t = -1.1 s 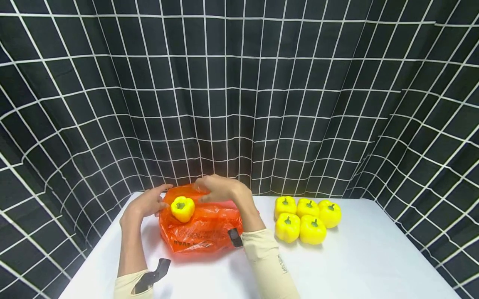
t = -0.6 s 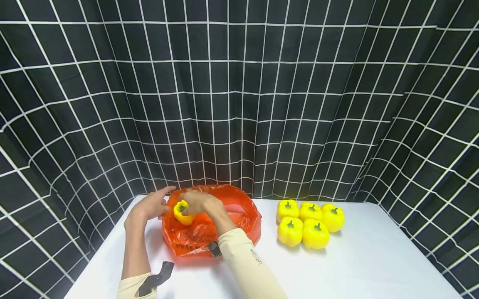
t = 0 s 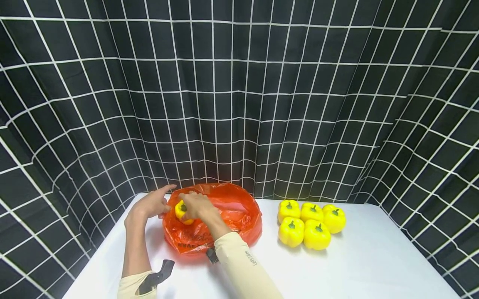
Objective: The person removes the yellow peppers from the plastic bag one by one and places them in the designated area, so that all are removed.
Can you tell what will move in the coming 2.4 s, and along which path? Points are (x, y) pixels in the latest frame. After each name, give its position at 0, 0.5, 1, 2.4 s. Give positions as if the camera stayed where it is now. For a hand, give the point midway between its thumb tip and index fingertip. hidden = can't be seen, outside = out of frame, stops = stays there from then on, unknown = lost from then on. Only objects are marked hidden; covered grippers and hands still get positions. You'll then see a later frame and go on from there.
yellow bell pepper: (185, 212) (188, 201) (240, 198) hidden
right hand: (185, 211) (187, 199) (241, 192) unknown

